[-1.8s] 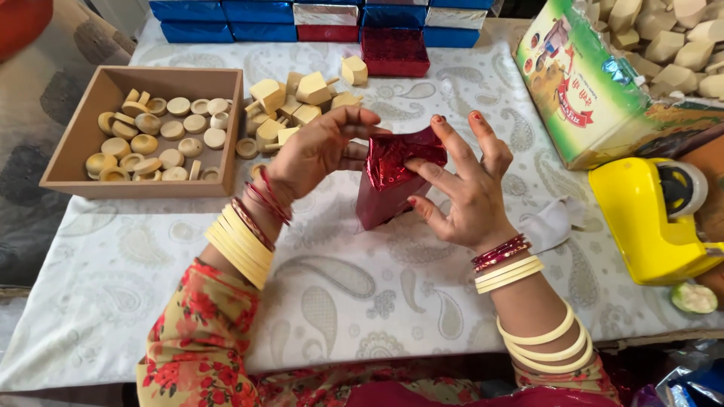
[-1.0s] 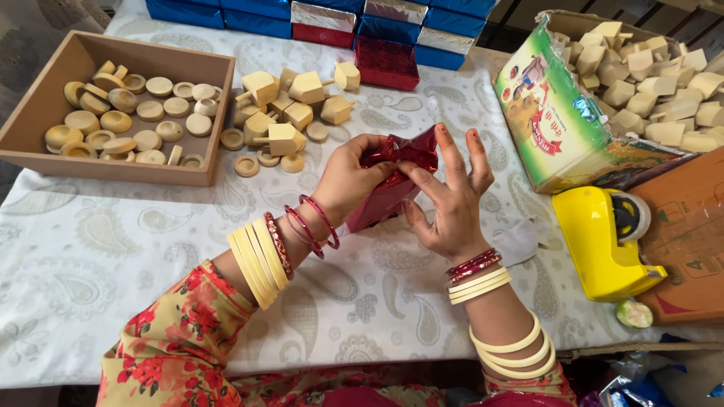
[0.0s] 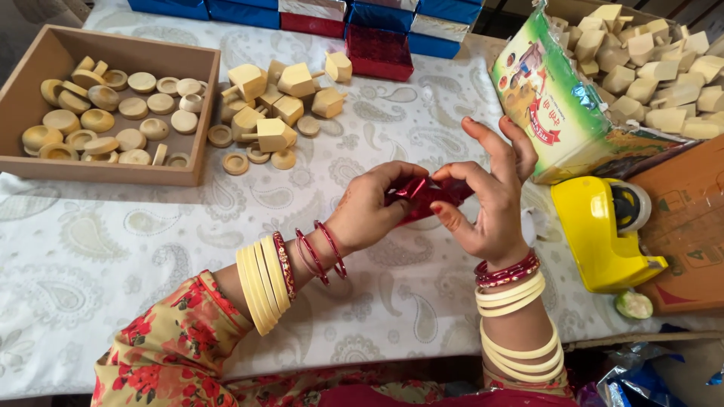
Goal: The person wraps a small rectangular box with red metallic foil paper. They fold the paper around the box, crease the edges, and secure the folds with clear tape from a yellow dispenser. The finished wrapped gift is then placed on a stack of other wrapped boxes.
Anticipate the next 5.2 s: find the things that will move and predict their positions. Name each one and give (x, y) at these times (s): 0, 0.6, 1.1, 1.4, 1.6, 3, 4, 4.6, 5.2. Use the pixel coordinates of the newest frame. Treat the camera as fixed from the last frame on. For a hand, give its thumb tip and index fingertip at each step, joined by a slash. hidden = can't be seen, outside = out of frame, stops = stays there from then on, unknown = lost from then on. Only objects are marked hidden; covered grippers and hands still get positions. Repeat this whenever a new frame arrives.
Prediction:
red foil-wrapped gift box: (425, 198) (412, 182) (411, 185) (409, 187) (411, 186) (408, 190) (398, 188) (403, 187) (382, 166)
left hand: (406, 205)/(421, 171) (399, 176)/(407, 160) (399, 176)/(408, 155) (404, 183)/(414, 160) (406, 184)/(415, 164) (392, 196)/(401, 181) (397, 188)/(386, 146) (400, 194)/(385, 150) (381, 181)/(367, 147)
right hand: (429, 200)/(439, 179) (486, 160)/(485, 149) (454, 175)/(438, 152) (429, 188)/(420, 158) (425, 186)/(418, 160) (424, 193)/(425, 183) (425, 193)/(424, 189) (417, 191)/(419, 160) (531, 150)/(534, 135)

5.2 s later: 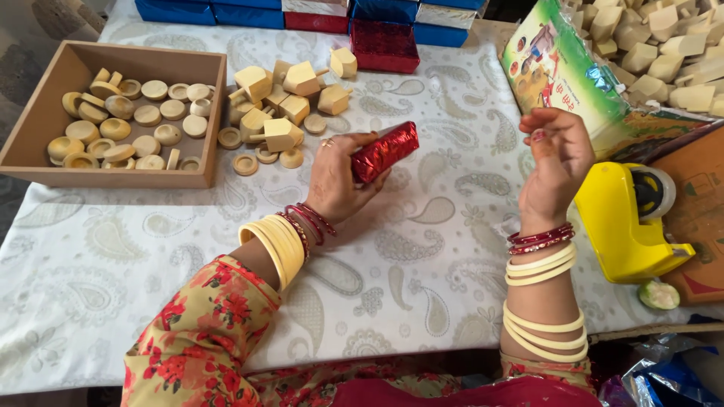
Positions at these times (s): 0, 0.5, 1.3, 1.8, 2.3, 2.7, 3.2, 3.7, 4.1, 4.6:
red foil-wrapped gift box: (384, 155) (376, 173) (389, 183) (370, 169) (393, 171) (351, 147) stops
piece of clear tape: hidden hidden hidden (645, 249) (659, 265) (669, 294) (402, 165) (363, 142) (361, 142) (357, 139)
left hand: (384, 170)/(367, 136) (399, 216)/(416, 194) (398, 223)/(421, 209) (387, 199)/(388, 172) (401, 200)/(400, 172) (353, 147)/(323, 125) (350, 147)/(318, 127) (354, 153)/(323, 132) stops
right hand: (539, 131)/(541, 114) (660, 213)/(665, 209) (675, 226)/(684, 229) (653, 243)/(680, 229) (667, 263)/(695, 257) (659, 292)/(686, 292) (398, 167)/(419, 119) (365, 140)/(387, 95) (365, 140)/(391, 98) (362, 147)/(363, 140)

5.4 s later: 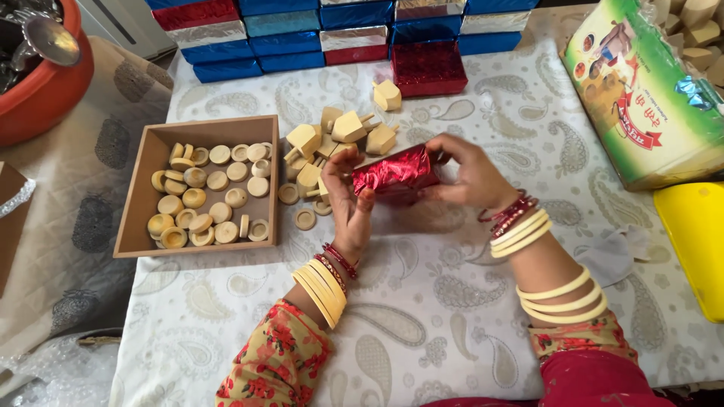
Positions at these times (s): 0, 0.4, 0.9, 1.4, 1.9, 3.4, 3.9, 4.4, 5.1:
red foil-wrapped gift box: (396, 176) (420, 192) (425, 186) (428, 193) (418, 185) (382, 17) hidden hidden hidden
left hand: (375, 192)/(348, 150) (379, 193)/(360, 153) (392, 199)/(374, 166) (414, 196)/(379, 163) (417, 221)/(404, 175) (389, 173)/(368, 157) (409, 181)/(395, 167) (411, 185)/(399, 169) (412, 186)/(398, 169)
right hand: (421, 195)/(422, 159) (432, 177)/(438, 152) (478, 146)/(448, 129) (485, 150)/(456, 137) (460, 153)/(446, 147) (407, 56)/(399, 31) outside outside (442, 37)/(464, 28)

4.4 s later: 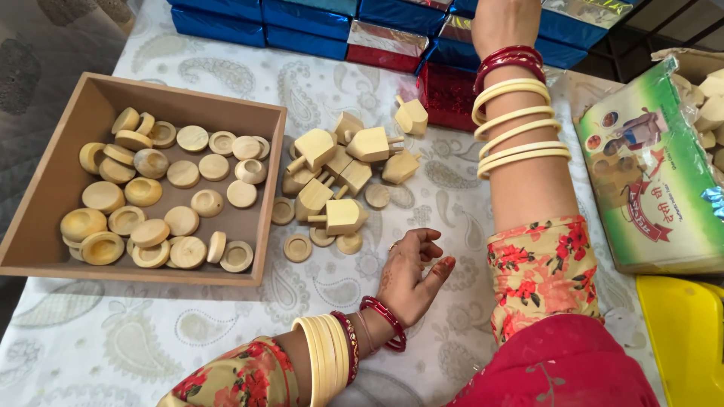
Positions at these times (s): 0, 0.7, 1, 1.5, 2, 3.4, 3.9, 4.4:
left hand: (451, 262)/(434, 235) (450, 263)/(433, 235) (448, 265)/(433, 238) (448, 270)/(435, 239) (445, 273)/(435, 242) (472, 296)/(478, 285) (462, 298)/(461, 290) (461, 296)/(454, 292)
right hand: (496, 5)/(492, 2) (487, 94)/(507, 92) (499, 95)/(493, 101) (445, 138)/(440, 107) (461, 127)/(467, 94) outside unknown

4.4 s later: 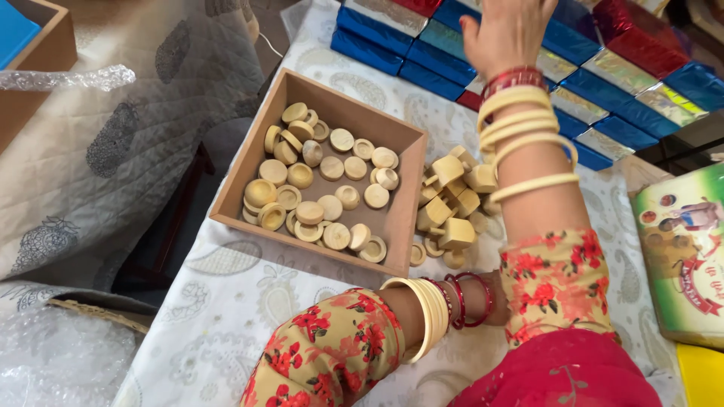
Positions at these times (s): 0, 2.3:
left hand: (512, 316)/(502, 312) (526, 324)/(526, 307)
right hand: (464, 26)/outside (504, 26)/outside

